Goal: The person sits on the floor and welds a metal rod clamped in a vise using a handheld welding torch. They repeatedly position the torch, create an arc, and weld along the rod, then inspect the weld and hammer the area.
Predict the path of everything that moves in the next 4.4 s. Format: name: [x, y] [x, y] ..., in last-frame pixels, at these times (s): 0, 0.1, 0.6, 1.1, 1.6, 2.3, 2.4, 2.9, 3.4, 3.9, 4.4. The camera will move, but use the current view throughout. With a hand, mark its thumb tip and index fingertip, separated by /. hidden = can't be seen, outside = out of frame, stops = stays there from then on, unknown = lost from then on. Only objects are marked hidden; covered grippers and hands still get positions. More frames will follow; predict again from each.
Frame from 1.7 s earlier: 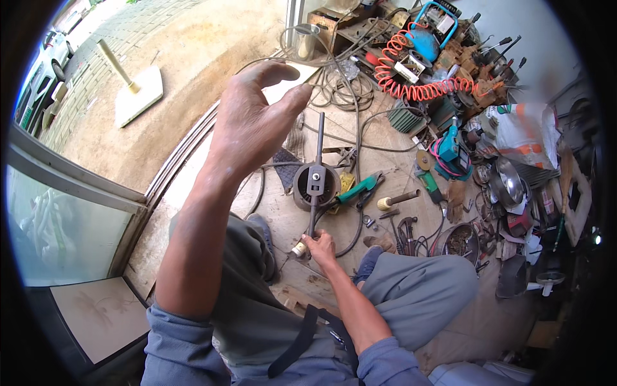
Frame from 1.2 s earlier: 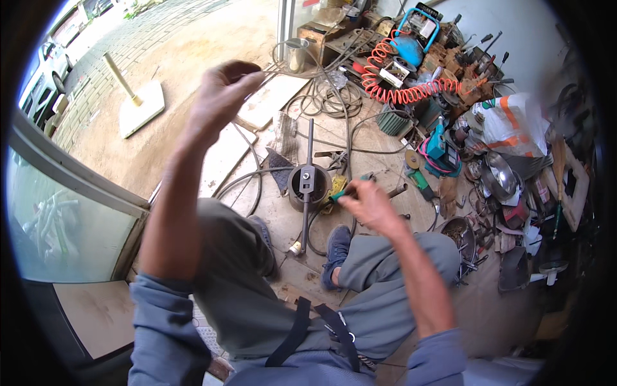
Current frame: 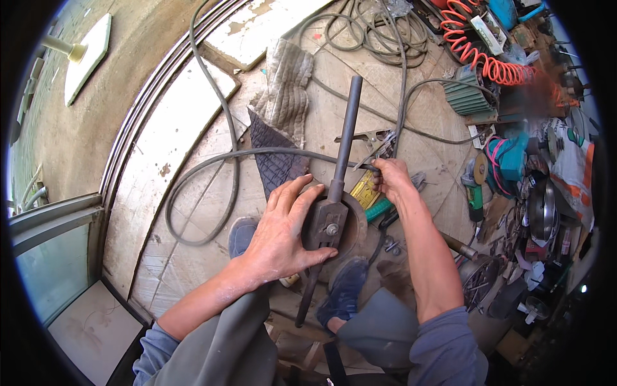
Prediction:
long steel tap wrench: [330, 227] [327, 227] [317, 229] [317, 229] [317, 229] [317, 227] [318, 228] [313, 228] [312, 229] [314, 227] [315, 216]
metal welding ground clamp with cable: [376, 147] [379, 139] [397, 36] [251, 11] [215, 100] [250, 130] [256, 132] [277, 126] [288, 123] [290, 119] [299, 98]
left hand: [328, 250]/[319, 186] [329, 251]/[320, 187] [306, 171]/[284, 120] [222, 36]/[162, 15] [246, 142]/[246, 118] [238, 166]/[232, 123] [237, 155]/[238, 122] [247, 139]/[241, 123] [254, 132]/[260, 130] [257, 137]/[267, 105] [153, 328]/[149, 290]
right hand: [372, 159]/[374, 165] [378, 154]/[380, 160] [408, 69]/[405, 81] [280, 20]/[293, 30] [256, 121]/[259, 122] [306, 234]/[339, 208] [301, 237]/[340, 209] [298, 238]/[336, 208] [297, 238]/[332, 209] [298, 238]/[338, 206] [312, 225]/[321, 195]

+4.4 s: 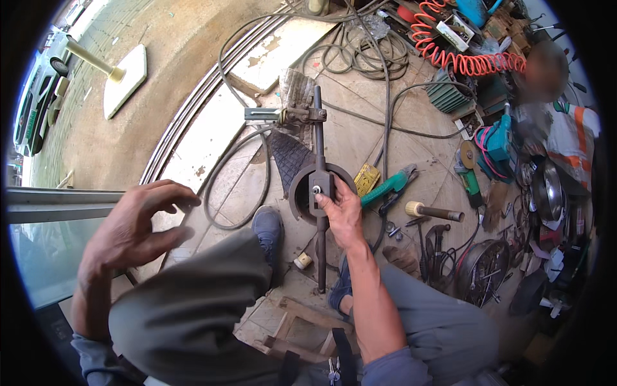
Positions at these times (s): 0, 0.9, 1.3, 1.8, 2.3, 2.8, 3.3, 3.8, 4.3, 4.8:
long steel tap wrench: [320, 191] [326, 181] [320, 176] [314, 187] [311, 194] [318, 187] [330, 180] [328, 185] [318, 189] [322, 192]
green and black welding electrode holder: [390, 187] [390, 187] [390, 187] [390, 187] [392, 190] [484, 170] [508, 183] [413, 218] [434, 190] [530, 207]
left hand: [190, 233]/[196, 204] [324, 246]/[321, 258] [319, 240]/[316, 256] [315, 254]/[313, 271] [317, 259]/[315, 275] [323, 253]/[322, 271] [334, 245]/[333, 258] [332, 253]/[331, 267] [324, 254]/[324, 272] [305, 251]/[306, 262]
right hand: [318, 196]/[324, 174] [357, 194]/[367, 181] [540, 281]/[537, 270] [375, 209]/[370, 213] [374, 193]/[375, 198] [448, 203]/[481, 192] [489, 225]/[510, 207] [416, 238]/[407, 232] [420, 225]/[441, 207] [495, 241]/[496, 222]

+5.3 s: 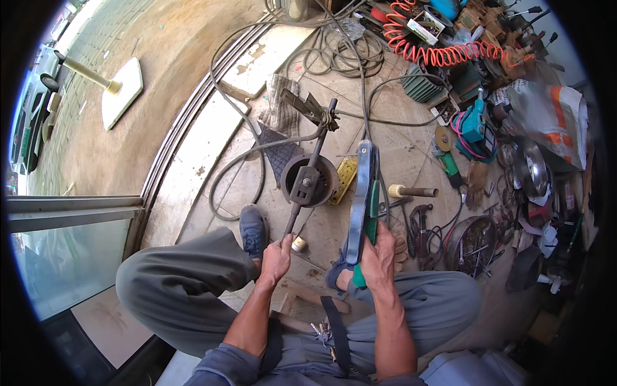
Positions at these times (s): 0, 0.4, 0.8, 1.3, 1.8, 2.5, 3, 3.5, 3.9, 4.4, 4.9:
long steel tap wrench: [305, 185] [301, 186] [298, 187] [299, 187] [301, 186] [303, 185] [304, 184] [303, 185] [302, 185] [302, 185] [303, 198]
metal welding ground clamp with cable: [313, 110] [313, 110] [313, 110] [313, 110] [313, 110] [313, 110] [313, 110] [313, 110] [313, 110] [309, 113] [301, 134]
green and black welding electrode holder: [364, 206] [347, 217] [339, 214] [336, 212] [327, 216] [327, 216] [328, 215] [329, 215] [328, 215] [335, 217] [327, 229]
left hand: [290, 235]/[289, 243] [287, 236]/[284, 244] [287, 230]/[281, 237] [288, 231]/[281, 239] [290, 229]/[283, 240] [290, 227]/[283, 238] [290, 227]/[284, 237] [291, 227]/[284, 237] [290, 227]/[284, 237] [289, 225]/[285, 234] [297, 218]/[292, 228]
right hand: [358, 231]/[360, 230] [338, 235]/[338, 241] [328, 234]/[330, 243] [326, 233]/[327, 242] [322, 234]/[327, 239] [321, 232]/[325, 237] [322, 231]/[325, 239] [323, 231]/[324, 239] [322, 231]/[324, 240] [329, 231]/[328, 241] [327, 250]/[334, 252]

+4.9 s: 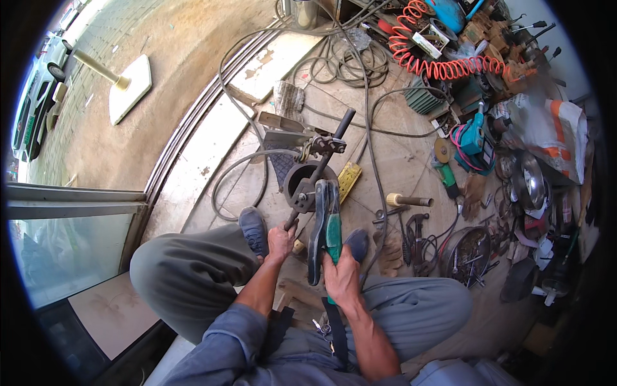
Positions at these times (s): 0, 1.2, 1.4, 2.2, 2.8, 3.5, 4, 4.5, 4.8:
long steel tap wrench: [304, 202] [315, 191] [313, 188] [292, 211] [304, 224] [302, 214] stops
metal welding ground clamp with cable: [305, 141] [307, 136] [302, 135] [270, 161] [284, 184] [276, 186] [284, 185] [293, 176] [293, 175]
green and black welding electrode holder: [326, 232] [368, 227] [387, 158] [339, 106] [341, 125] [323, 116] [399, 187] [329, 264] [326, 249]
left hand: [297, 221]/[291, 231] [301, 216]/[300, 222] [298, 216]/[298, 221] [279, 218]/[281, 212] [292, 176]/[281, 142] [317, 155]/[315, 133] [317, 152]/[308, 144] [320, 148]/[309, 136] [316, 148]/[306, 134]
right hand: [325, 252]/[332, 255] [340, 237]/[348, 236] [355, 168]/[365, 154] [309, 142]/[315, 133] [313, 157]/[318, 141] [305, 142]/[309, 132] [364, 198]/[374, 207] [324, 282]/[332, 280] [317, 264]/[324, 265]

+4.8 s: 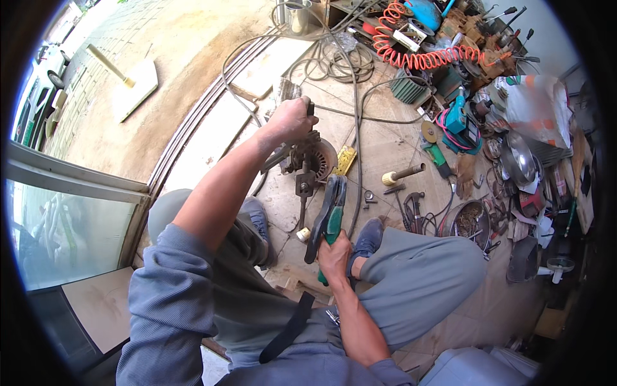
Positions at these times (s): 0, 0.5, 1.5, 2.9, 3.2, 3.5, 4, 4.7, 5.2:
green and black welding electrode holder: [329, 219] [316, 217] stops

